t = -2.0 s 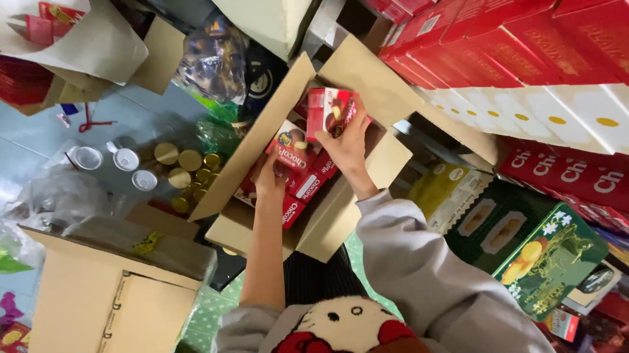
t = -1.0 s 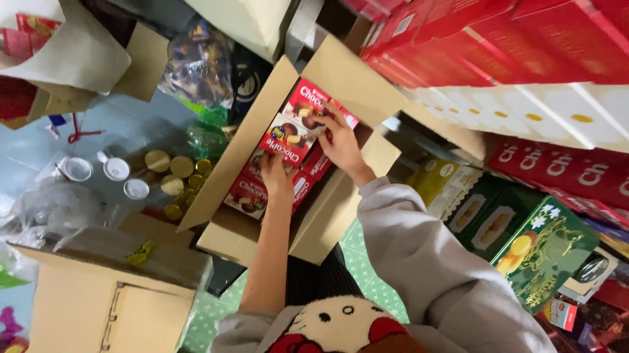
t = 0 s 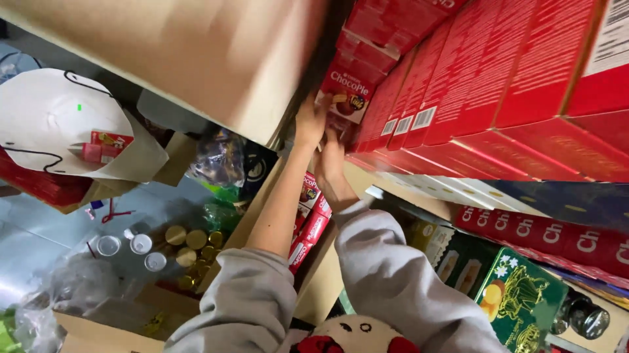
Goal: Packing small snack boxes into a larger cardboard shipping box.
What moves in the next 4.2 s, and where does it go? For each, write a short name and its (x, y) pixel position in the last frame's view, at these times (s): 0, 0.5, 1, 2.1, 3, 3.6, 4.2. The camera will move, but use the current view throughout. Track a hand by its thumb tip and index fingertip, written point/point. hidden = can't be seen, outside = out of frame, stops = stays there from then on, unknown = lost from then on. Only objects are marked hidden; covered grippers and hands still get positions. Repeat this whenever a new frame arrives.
red ChocoPie box: (349, 90) (332, 115) (274, 258) (274, 240) stops
red ChocoPie box: hidden hidden (342, 114) hidden (336, 110) (258, 273) (253, 266)
left hand: (329, 98)/(321, 89) (323, 128)/(305, 105) (254, 263)/(249, 256) (283, 255)/(271, 255) (322, 117)/(310, 107) (250, 283)/(242, 283) (255, 278)/(243, 276)
right hand: (331, 127)/(326, 119) (328, 158)/(320, 143) (288, 262)/(289, 257) (288, 258)/(293, 241) (331, 165)/(337, 150) (271, 282)/(268, 289) (258, 281)/(256, 282)

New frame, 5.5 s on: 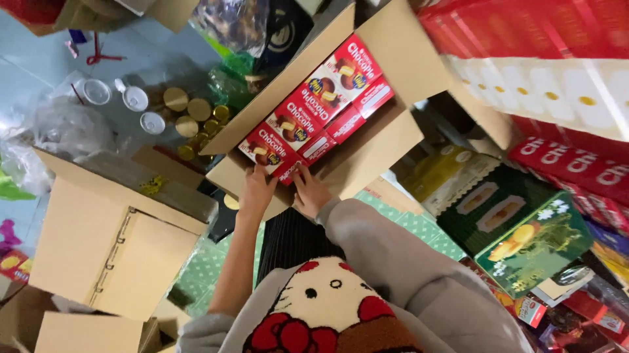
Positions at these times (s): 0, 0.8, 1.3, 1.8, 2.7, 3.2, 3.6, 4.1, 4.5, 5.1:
right hand: (297, 194)/(293, 173) outside unknown

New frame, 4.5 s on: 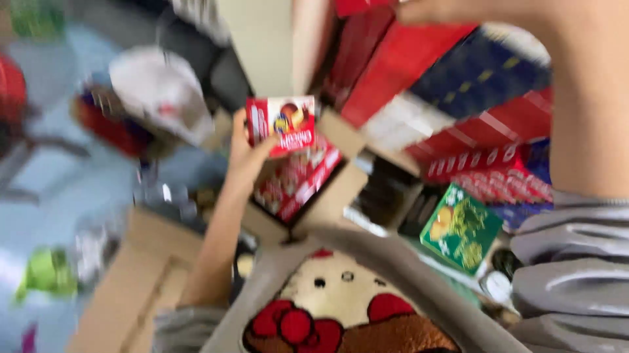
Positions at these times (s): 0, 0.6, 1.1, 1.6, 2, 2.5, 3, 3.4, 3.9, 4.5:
red ChocoPie box: (281, 125) (284, 209) (297, 161) (284, 179) (287, 186) (266, 199) (265, 182) stops
red ChocoPie box: (365, 27) (333, 179) (316, 138) (297, 155) (301, 163) (278, 173) (277, 165) stops
left hand: (277, 135)/(258, 107) (279, 213)/(270, 211) (292, 168)/(274, 166) (287, 185)/(274, 186) (289, 198)/(275, 195) (269, 207)/(255, 205) (274, 179)/(262, 174) (360, 0)/outside outside outside

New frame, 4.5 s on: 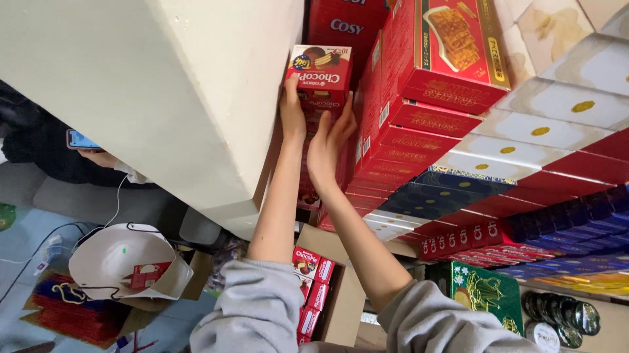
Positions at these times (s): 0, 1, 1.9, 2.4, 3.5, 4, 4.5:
stack of red ChocoPie boxes: (319, 80) outside (304, 271) stops
stack of red ChocoPie boxes: hidden hidden hidden hidden (322, 117) (312, 166) (338, 334)
left hand: (291, 77)/(301, 73) outside/(300, 341) (287, 286)/(279, 281) (291, 284)/(282, 277) (309, 116)/(305, 115) (304, 178)/(281, 160) (309, 339)/(301, 321)
right hand: (328, 113)/(351, 97) outside/(334, 340) (312, 257)/(311, 251) (314, 262)/(313, 251) (333, 140)/(344, 135) (329, 196)/(329, 183) (357, 326)/(348, 314)

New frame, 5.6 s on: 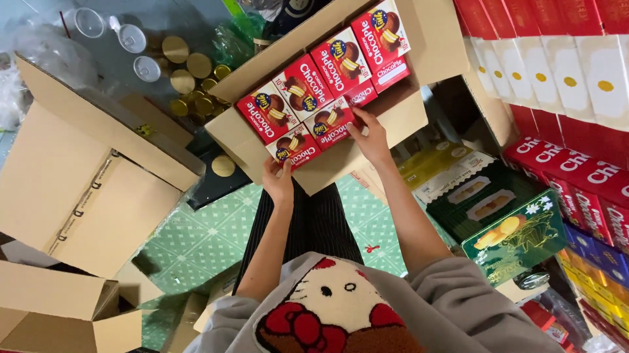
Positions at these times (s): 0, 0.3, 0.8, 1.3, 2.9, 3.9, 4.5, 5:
red ChocoPie box: hidden hidden hidden outside outside (368, 102) (379, 99) (376, 99)
red ChocoPie box: hidden hidden hidden hidden outside (342, 170) (434, 100) (417, 77)
left hand: (288, 160)/(275, 155) (287, 164)/(273, 169) (367, 103)/(361, 100) outside outside (334, 186)/(312, 151) (387, 140)/(378, 101) (354, 139)/(364, 106)
right hand: (349, 126)/(355, 107) (347, 133)/(356, 112) (401, 96)/(406, 66) outside (609, 29)/outside (386, 93)/(389, 84) (436, 108)/(452, 82) (412, 97)/(440, 65)

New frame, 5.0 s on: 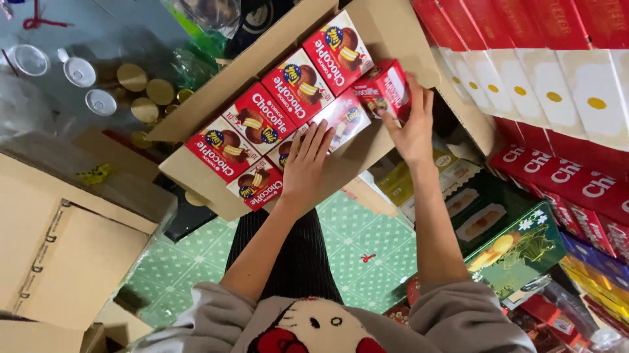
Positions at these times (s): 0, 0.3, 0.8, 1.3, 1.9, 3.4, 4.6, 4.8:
red ChocoPie box: (342, 118) (340, 121) (356, 127) stops
red ChocoPie box: (384, 91) (378, 98) (390, 102) stops
stack of red ChocoPie boxes: hidden hidden hidden hidden outside (390, 93) (294, 178) (292, 185)
left hand: (323, 164)/(329, 128) (323, 164)/(329, 132) (384, 176)/(393, 132) (624, 57)/outside outside (329, 79)/(333, 36) (272, 199)/(250, 194) (266, 203)/(236, 206)
right hand: (382, 114)/(408, 76) (368, 122)/(404, 86) unknown

